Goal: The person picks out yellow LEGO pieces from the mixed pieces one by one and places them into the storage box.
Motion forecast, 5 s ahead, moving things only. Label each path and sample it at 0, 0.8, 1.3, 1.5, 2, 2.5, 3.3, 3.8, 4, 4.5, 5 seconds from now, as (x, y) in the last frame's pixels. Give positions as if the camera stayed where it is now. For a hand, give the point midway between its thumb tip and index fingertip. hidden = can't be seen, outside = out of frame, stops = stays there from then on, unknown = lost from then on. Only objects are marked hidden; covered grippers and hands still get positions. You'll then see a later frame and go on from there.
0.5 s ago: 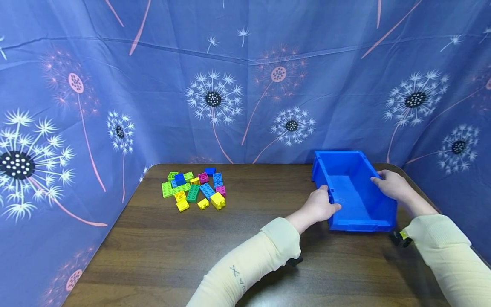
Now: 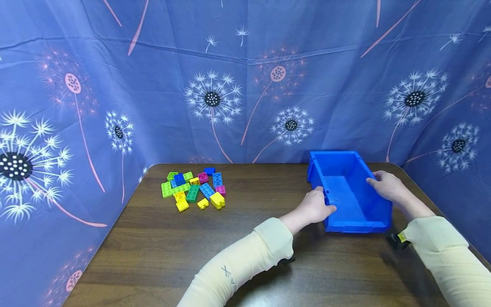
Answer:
blue plastic storage box: (348, 192) (342, 195) (337, 197) (336, 198) (330, 200) (321, 201) (309, 204) (301, 204) (298, 204) (289, 203) (281, 201)
left hand: (336, 198) (329, 202) (323, 203) (320, 204) (314, 206) (305, 209) (291, 211) (282, 212) (279, 212) (269, 211) (261, 209)
right hand: (379, 176) (372, 179) (367, 181) (365, 182) (359, 184) (351, 187) (337, 190) (329, 191) (326, 193) (316, 193) (307, 192)

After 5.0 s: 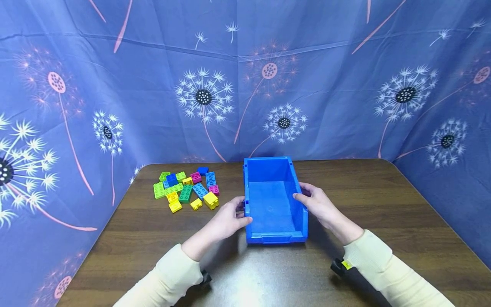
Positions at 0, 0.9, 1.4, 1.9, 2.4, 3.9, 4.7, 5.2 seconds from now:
blue plastic storage box: (274, 200) (264, 197) (262, 193) stops
left hand: (254, 209) (245, 204) (243, 200) (243, 199) (243, 199) (230, 186) (216, 193) (218, 202)
right hand: (301, 190) (291, 186) (290, 180) (285, 166) (282, 160) stops

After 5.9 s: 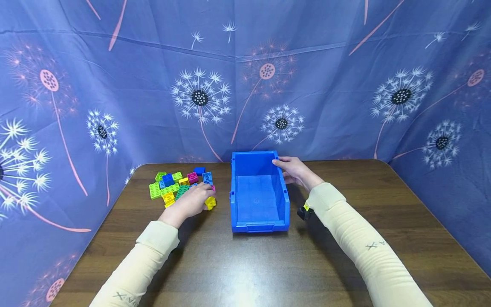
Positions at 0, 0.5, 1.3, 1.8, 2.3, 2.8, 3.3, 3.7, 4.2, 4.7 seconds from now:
large yellow LEGO block: (210, 202) (210, 201) (211, 191) (211, 183) (214, 179) (220, 175) (237, 175) (250, 179) (264, 185) (272, 196)
left hand: (215, 205) (215, 203) (217, 192) (217, 183) (221, 179) (228, 174) (245, 175) (259, 177) (273, 187) (280, 197)

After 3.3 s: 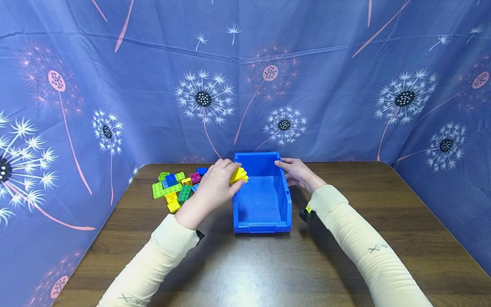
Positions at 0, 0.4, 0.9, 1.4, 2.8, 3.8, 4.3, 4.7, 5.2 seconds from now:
large yellow LEGO block: (239, 176) (252, 179) (266, 185) (274, 196) (277, 208) stops
left hand: (247, 175) (262, 178) (275, 187) (283, 197) (285, 209) (282, 209) (283, 208) stops

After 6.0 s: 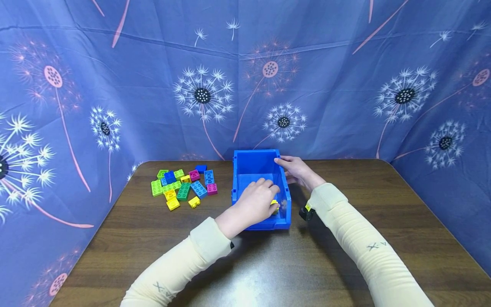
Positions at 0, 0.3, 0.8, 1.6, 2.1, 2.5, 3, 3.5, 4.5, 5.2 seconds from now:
left hand: (285, 200) (284, 199) (276, 193) (262, 186) (251, 184) (237, 184) (223, 183) (214, 183) (207, 192) (205, 199)

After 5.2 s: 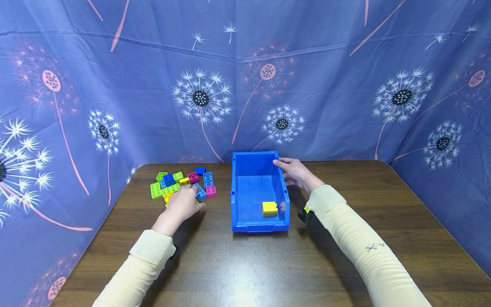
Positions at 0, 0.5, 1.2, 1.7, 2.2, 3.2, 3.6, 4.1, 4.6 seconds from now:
small yellow LEGO brick: hidden hidden (196, 202) (197, 202) (196, 203) (198, 196) (199, 193) (202, 188) (204, 185)
left hand: (204, 200) (204, 202) (200, 205) (200, 207) (198, 207) (201, 201) (202, 196) (206, 190) (208, 187)

